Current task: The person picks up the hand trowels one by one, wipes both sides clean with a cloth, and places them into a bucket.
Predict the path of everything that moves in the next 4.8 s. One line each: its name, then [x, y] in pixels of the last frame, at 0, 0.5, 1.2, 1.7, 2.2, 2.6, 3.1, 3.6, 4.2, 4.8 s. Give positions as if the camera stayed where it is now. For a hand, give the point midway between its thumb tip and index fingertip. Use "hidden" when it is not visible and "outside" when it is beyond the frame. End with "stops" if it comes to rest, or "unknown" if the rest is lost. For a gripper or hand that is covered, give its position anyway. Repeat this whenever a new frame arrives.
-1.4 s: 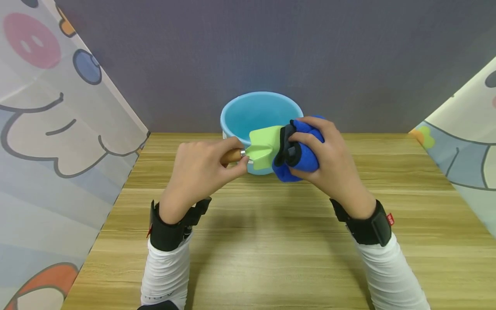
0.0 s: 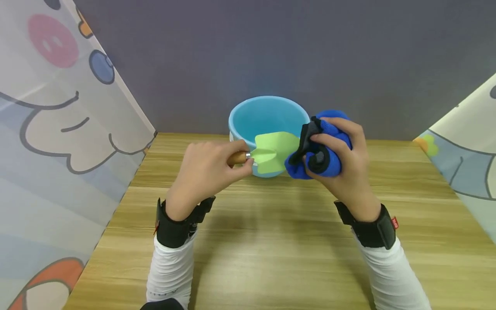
green trowel with wooden handle: [260, 154] [263, 160] [254, 164] [254, 162] [258, 157] [261, 155] [260, 154] [260, 154] [258, 153] [257, 130]
blue cloth with black trim: [319, 147] [295, 162] [278, 162] [281, 161] [285, 158] [289, 156] [291, 158] [293, 160] [302, 157] [319, 146]
left hand: [241, 161] [252, 169] [247, 171] [251, 169] [250, 163] [248, 161] [247, 161] [245, 160] [244, 158] [248, 134]
right hand: [310, 146] [280, 179] [264, 184] [267, 184] [271, 179] [275, 174] [282, 168] [287, 164] [300, 155] [319, 143]

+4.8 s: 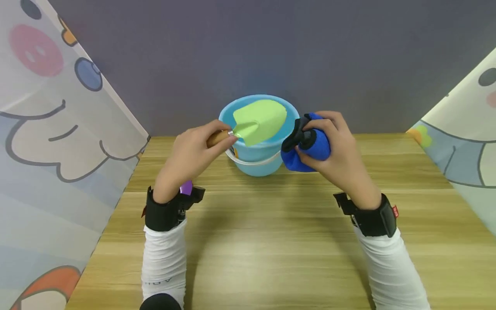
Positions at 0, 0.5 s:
green trowel with wooden handle: [243, 130] [261, 129]
left hand: [234, 134] [253, 126]
right hand: [306, 140] [316, 134]

